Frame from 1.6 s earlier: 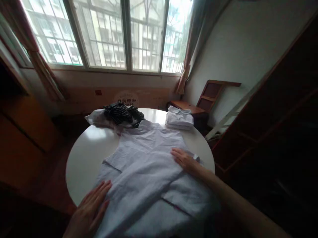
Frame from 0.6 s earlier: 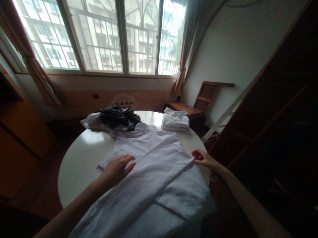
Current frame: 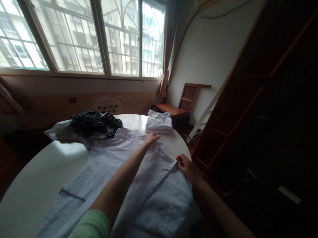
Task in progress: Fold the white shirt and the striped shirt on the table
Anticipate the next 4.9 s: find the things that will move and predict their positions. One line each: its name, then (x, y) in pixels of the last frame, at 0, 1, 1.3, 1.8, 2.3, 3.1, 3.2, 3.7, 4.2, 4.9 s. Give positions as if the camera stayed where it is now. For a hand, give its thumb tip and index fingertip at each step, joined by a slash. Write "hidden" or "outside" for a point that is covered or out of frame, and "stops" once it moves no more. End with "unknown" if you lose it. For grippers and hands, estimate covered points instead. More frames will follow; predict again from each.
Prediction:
left hand: (160, 137)/(157, 140) (153, 133)/(154, 135) (154, 134)/(155, 135) (158, 138)/(157, 141) (161, 142)/(159, 141) (156, 139)/(156, 138) (155, 140)/(156, 138) (150, 142)/(157, 133) (151, 142)/(157, 134) (157, 140)/(157, 134)
right hand: (177, 162)/(176, 161) (173, 166)/(172, 168) (178, 163)/(174, 163) (177, 162)/(176, 163) (177, 162)/(170, 162) (173, 164)/(171, 167) (173, 164)/(171, 167) (173, 165)/(165, 161) (171, 167)/(162, 164) (172, 161)/(166, 158)

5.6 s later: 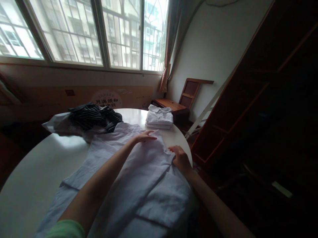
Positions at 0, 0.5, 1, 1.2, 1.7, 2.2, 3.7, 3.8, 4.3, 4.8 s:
left hand: (156, 138)/(155, 131) (149, 140)/(151, 132) (144, 144)/(148, 144) (144, 144)/(148, 145) (158, 143)/(162, 140) (156, 135)/(153, 130) (156, 144)/(160, 141) (156, 144)/(159, 139) (157, 143)/(155, 135) (150, 137)/(153, 133)
right hand: (175, 155)/(168, 151) (173, 161)/(170, 161) (166, 166)/(164, 167) (167, 167)/(163, 166) (175, 158)/(170, 158) (176, 161)/(173, 162) (174, 163)/(172, 166) (174, 163)/(172, 166) (176, 163)/(172, 165) (176, 162)/(172, 163)

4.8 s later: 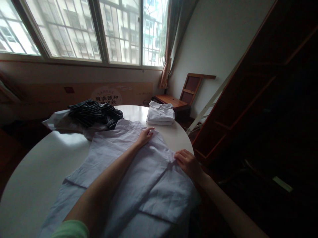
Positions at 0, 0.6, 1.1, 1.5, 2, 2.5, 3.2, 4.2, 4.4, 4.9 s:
white long-sleeved shirt: (131, 172) (131, 172) (131, 172) (133, 173) (130, 179) (128, 179) (126, 174) (124, 179) stops
left hand: (152, 134)/(154, 129) (151, 135)/(153, 135) (151, 137)/(153, 135) (151, 137)/(153, 133) (143, 145)/(140, 143) (91, 157)/(87, 150) (100, 140)/(106, 133) (63, 205)/(58, 208) (62, 214)/(56, 215) (42, 226)/(43, 227)
right hand: (178, 158)/(175, 160) (176, 160)/(175, 164) (176, 156)/(173, 157) (161, 141)/(156, 139) (160, 143)/(155, 140) (160, 144)/(155, 140) (159, 139)/(154, 135) stops

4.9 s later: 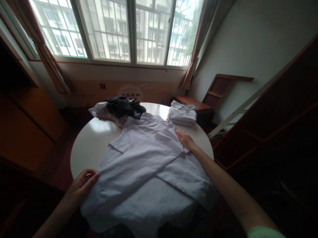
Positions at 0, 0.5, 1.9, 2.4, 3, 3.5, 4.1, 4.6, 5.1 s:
white long-sleeved shirt: (147, 164) (147, 165) (146, 166) (147, 166) (146, 166) (146, 167) (150, 171) (147, 168) (144, 165)
left hand: (99, 175)/(96, 177) (93, 190)/(90, 191) (105, 183)/(105, 169) (97, 181)/(101, 173) (102, 183)/(96, 187) (95, 185)/(95, 171) (108, 150)/(106, 151) (124, 132)/(122, 132) (123, 127)/(119, 127)
right hand: (177, 135)/(174, 132) (177, 135)/(174, 132) (188, 149)/(190, 151) (181, 135)/(180, 133) (178, 129)/(178, 130) (178, 132)/(180, 133) (213, 175)/(216, 178) (188, 139)/(189, 133) (176, 132)/(176, 130)

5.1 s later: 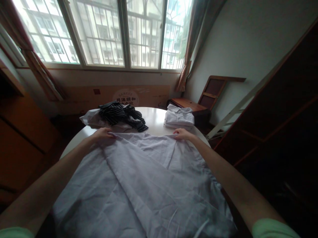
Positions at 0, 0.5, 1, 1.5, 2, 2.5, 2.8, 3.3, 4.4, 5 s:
white long-sleeved shirt: (142, 178) (140, 171) (143, 161) (141, 161) stops
left hand: (116, 137)/(113, 136) (119, 124)/(113, 123) (128, 117)/(131, 110) (129, 148)/(129, 141) (97, 142)/(96, 141) (97, 142)/(96, 143) (102, 129)/(102, 127) (111, 110)/(111, 105) (139, 207)/(150, 189) (153, 204)/(158, 203)
right hand: (174, 138)/(174, 136) (180, 129)/(180, 129) (180, 126)/(180, 121) (162, 163)/(157, 155) (163, 164)/(159, 156) (163, 164)/(159, 156) (163, 164)/(158, 156) (164, 164)/(158, 156) (162, 190)/(153, 183) (187, 188)/(178, 177)

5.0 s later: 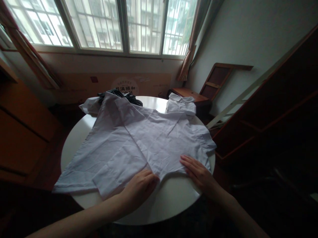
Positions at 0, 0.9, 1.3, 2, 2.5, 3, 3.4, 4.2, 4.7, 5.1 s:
left hand: (155, 183)/(160, 182) (109, 192)/(117, 186) (99, 198)/(109, 189) (95, 176)/(100, 172) (112, 160)/(108, 164) (108, 154)/(106, 158) (107, 157)/(102, 163) (101, 164)/(101, 159) (99, 164)/(101, 158) (98, 165)/(99, 162)
right hand: (187, 170)/(179, 161) (187, 170)/(179, 161) (186, 169)/(179, 162) (184, 161)/(180, 162) (178, 155)/(178, 158) (178, 155)/(178, 158) (178, 155)/(178, 158) (159, 114)/(156, 112) (154, 111)/(153, 112) (154, 111)/(154, 111)

